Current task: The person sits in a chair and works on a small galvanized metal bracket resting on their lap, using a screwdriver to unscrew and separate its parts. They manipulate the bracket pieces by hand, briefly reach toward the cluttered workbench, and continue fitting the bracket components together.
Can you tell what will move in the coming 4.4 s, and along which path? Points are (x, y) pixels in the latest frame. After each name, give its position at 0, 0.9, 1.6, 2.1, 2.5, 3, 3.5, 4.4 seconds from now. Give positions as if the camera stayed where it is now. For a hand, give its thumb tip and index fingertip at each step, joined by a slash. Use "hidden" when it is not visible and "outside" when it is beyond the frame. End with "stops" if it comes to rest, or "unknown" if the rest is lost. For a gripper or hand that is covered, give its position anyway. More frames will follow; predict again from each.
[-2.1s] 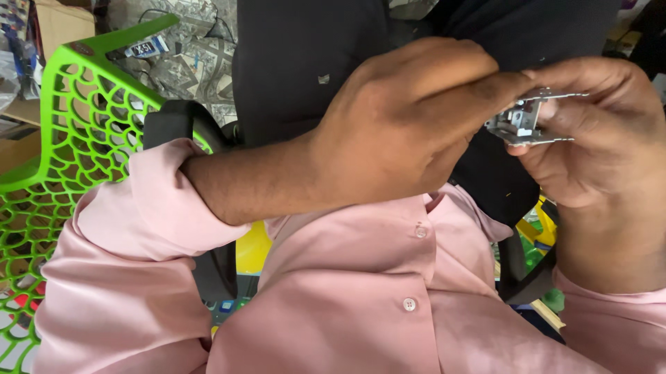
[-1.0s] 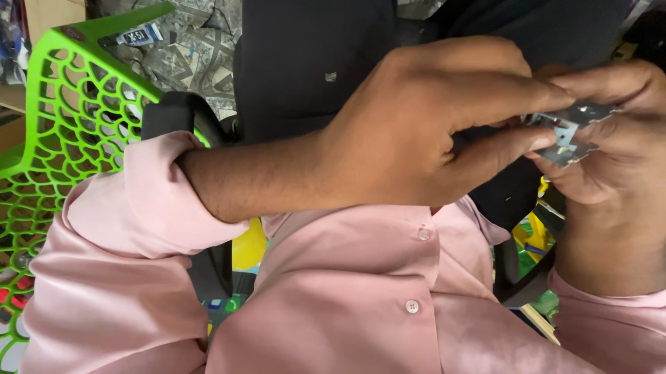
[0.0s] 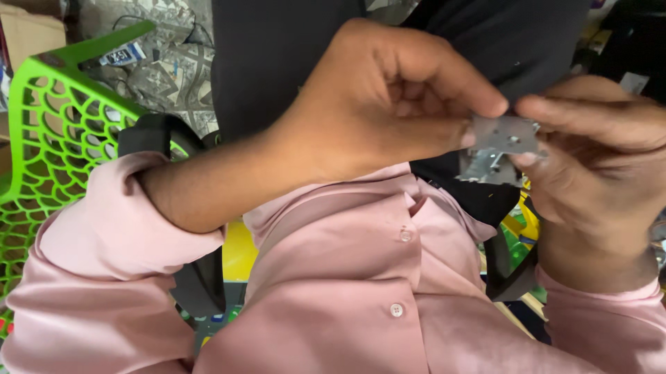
small galvanized metal bracket: (501, 148) (509, 174) (515, 159) (503, 172) (504, 174) (508, 173) (521, 156) (510, 135)
left hand: (472, 132)/(493, 103) (473, 151)/(504, 135) (477, 151)/(509, 123) (478, 157)/(508, 130) (483, 159)/(508, 129) (477, 161)/(501, 133) (484, 163)/(506, 124) (466, 136)/(486, 111)
right hand: (518, 157)/(538, 113) (524, 169)/(543, 129) (532, 158)/(559, 122) (533, 171)/(556, 145) (527, 166)/(550, 139) (525, 152)/(544, 128) (522, 137)/(542, 104) (526, 135)/(536, 96)

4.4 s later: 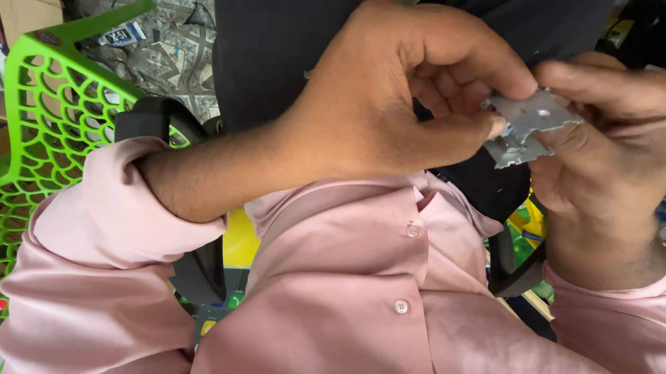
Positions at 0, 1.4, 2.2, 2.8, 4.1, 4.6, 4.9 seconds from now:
small galvanized metal bracket: (528, 125) (539, 100) (524, 84) (525, 104) (530, 117) (551, 117) (548, 111)
left hand: (483, 125)/(507, 99) (459, 125)/(491, 92) (482, 114)/(503, 65) (463, 116)/(492, 86) (478, 123)/(494, 94) (502, 126)/(509, 88) (496, 140)/(516, 85)
right hand: (542, 126)/(555, 84) (545, 103)/(558, 82) (535, 105)/(562, 77) (534, 115)/(557, 78) (523, 111)/(565, 93) (552, 121)/(607, 41) (542, 107)/(623, 25)

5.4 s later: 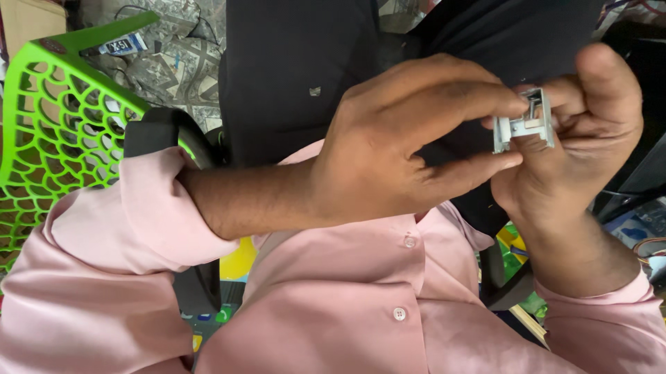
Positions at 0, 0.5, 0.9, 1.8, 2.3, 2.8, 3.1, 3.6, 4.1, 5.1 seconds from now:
small galvanized metal bracket: (523, 122) (522, 134) (524, 135) (528, 141) (520, 147) (513, 151) (515, 151) (520, 115) (511, 115) (500, 140)
left hand: (509, 159)/(510, 110) (502, 162)/(505, 123) (489, 160)/(510, 124) (474, 171)/(493, 143) (468, 177)/(485, 152) (474, 176)/(498, 149) (486, 177)/(499, 143) (508, 164)/(506, 96) (497, 158)/(495, 97) (476, 138)/(493, 107)
right hand: (515, 119)/(579, 71) (519, 125)/(578, 71) (517, 120)/(592, 63) (514, 125)/(598, 70) (513, 133)/(599, 69) (509, 143)/(591, 68) (505, 141)/(595, 77) (524, 122)/(591, 67) (520, 126)/(549, 104) (511, 133)/(522, 115)

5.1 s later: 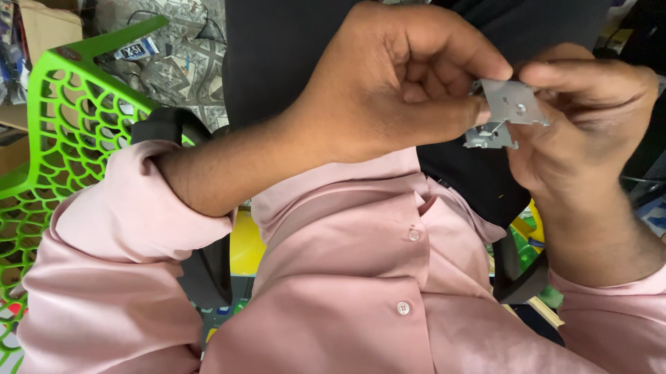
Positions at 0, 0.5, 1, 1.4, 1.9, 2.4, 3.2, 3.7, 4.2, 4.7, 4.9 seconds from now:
small galvanized metal bracket: (504, 113) (482, 120) (473, 124) (477, 114) (500, 133) (531, 209) (537, 216) (544, 217) (540, 219) stops
left hand: (476, 110)/(493, 75) (464, 108)/(482, 87) (455, 112)/(475, 91) (460, 98)/(475, 78) (467, 121)/(490, 101) (484, 195)/(481, 206) (451, 196)/(466, 192) (456, 199)/(461, 194) (446, 202)/(456, 198) (454, 205)/(462, 197) (456, 201)/(463, 198)
right hand: (517, 106)/(529, 87) (514, 128)/(525, 97) (523, 133)/(524, 98) (518, 120)/(523, 82) (513, 116)/(524, 93) (545, 231)/(555, 221) (557, 244)/(572, 221) (566, 246)/(577, 219) (557, 247)/(597, 219) (550, 247)/(581, 225) (550, 247)/(575, 225)

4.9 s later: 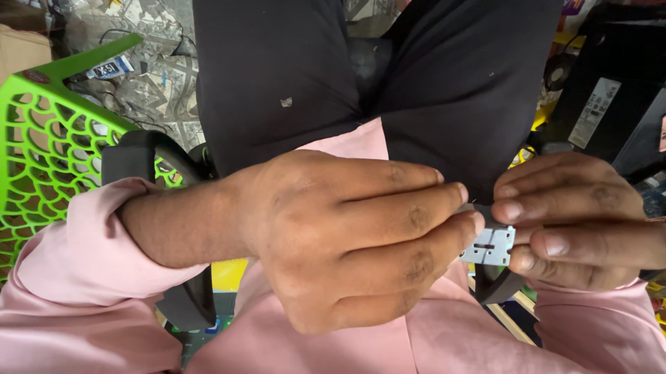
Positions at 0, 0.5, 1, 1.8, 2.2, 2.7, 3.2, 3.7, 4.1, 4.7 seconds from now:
small galvanized metal bracket: (487, 241) (501, 253) (493, 247) (513, 228) (502, 193) (502, 145) (484, 132) (480, 140) (484, 143) (486, 137)
left hand: (408, 231)/(415, 228) (419, 250)/(431, 251) (423, 260)/(456, 298) (427, 254)/(467, 264) (464, 213)/(477, 180) (492, 190)/(491, 132) (469, 123)/(470, 103) (468, 131)/(471, 110) (458, 132)/(469, 112) (438, 136)/(465, 113)
right hand: (509, 261)/(527, 240) (527, 266)/(545, 245) (525, 257)/(548, 240) (532, 238)/(550, 230) (512, 173)/(565, 162) (528, 148)/(546, 128) (495, 123)/(513, 118) (488, 131)/(504, 125) (490, 131)/(491, 112) (500, 130)/(497, 115)

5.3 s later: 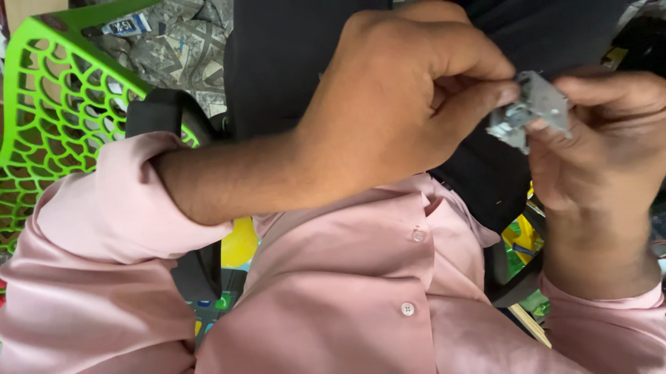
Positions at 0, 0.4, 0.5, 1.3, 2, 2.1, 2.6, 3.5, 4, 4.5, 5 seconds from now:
small galvanized metal bracket: (528, 110) (521, 106) (524, 110) (530, 121) (540, 106) (539, 104) (538, 109) (534, 99) (545, 93) (557, 108) (559, 104)
left hand: (501, 89)/(507, 75) (498, 88)/(483, 81) (497, 89)/(491, 81) (508, 94)/(506, 90) (510, 88)/(502, 87) (509, 86)/(500, 87) (513, 89)/(500, 92) (517, 70)/(520, 78) (519, 67)/(519, 75) (520, 95)/(533, 86) (515, 93)/(529, 80)
right hand: (539, 121)/(562, 94) (519, 122)/(555, 88) (523, 142)/(573, 85) (532, 150)/(576, 94) (534, 138)/(576, 86) (542, 140)/(579, 84) (540, 116)/(564, 91) (549, 111)/(573, 84) (550, 98)/(569, 74) (549, 107)/(571, 81) (559, 107)/(581, 77)

